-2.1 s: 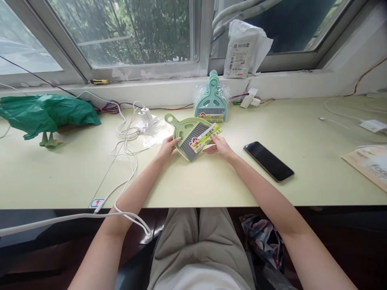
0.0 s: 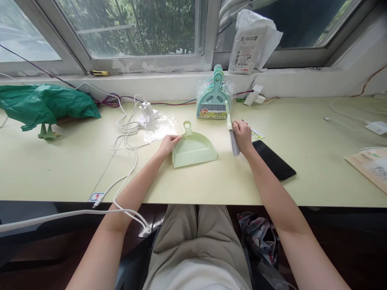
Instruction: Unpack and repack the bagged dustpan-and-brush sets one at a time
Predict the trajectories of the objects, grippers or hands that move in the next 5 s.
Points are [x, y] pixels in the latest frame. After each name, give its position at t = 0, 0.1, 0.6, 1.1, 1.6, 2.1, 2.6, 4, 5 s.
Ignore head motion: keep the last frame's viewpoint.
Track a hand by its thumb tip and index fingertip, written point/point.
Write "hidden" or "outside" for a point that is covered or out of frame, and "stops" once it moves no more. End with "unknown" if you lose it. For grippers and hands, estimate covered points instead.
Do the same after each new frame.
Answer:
light green dustpan: [193, 150] [191, 148] [186, 146] [185, 146] [185, 146] [185, 146] [184, 145] [212, 152] [210, 151]
light green hand brush with grey bristles: [232, 134] [226, 141] [221, 146] [224, 145] [224, 145] [224, 145] [222, 146] [214, 153] [212, 152]
left hand: [183, 137]/[182, 144] [181, 136]/[179, 143] [173, 136]/[174, 138] [161, 127]/[165, 133] [156, 127]/[161, 134] [158, 127]/[162, 134] [171, 136]/[169, 139] [192, 147]/[196, 136] [188, 147]/[195, 146]
right hand: [233, 125]/[228, 130] [228, 129]/[226, 133] [223, 135]/[224, 137] [245, 121]/[239, 125] [262, 122]/[260, 125] [253, 124]/[249, 125] [216, 142]/[220, 140] [206, 147]/[207, 146] [202, 148]/[204, 146]

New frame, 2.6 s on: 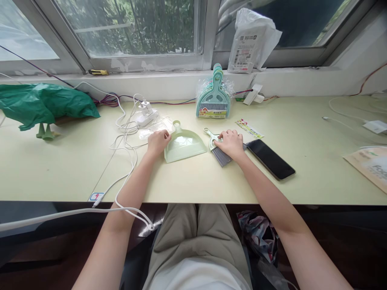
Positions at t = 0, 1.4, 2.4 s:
light green dustpan: [184, 145] [212, 151] [209, 150]
light green hand brush with grey bristles: [221, 146] [214, 153] [211, 152]
left hand: [171, 136]/[169, 139] [191, 147]/[196, 135] [188, 147]/[195, 145]
right hand: [216, 141]/[219, 140] [205, 147]/[207, 145] [202, 148]/[203, 145]

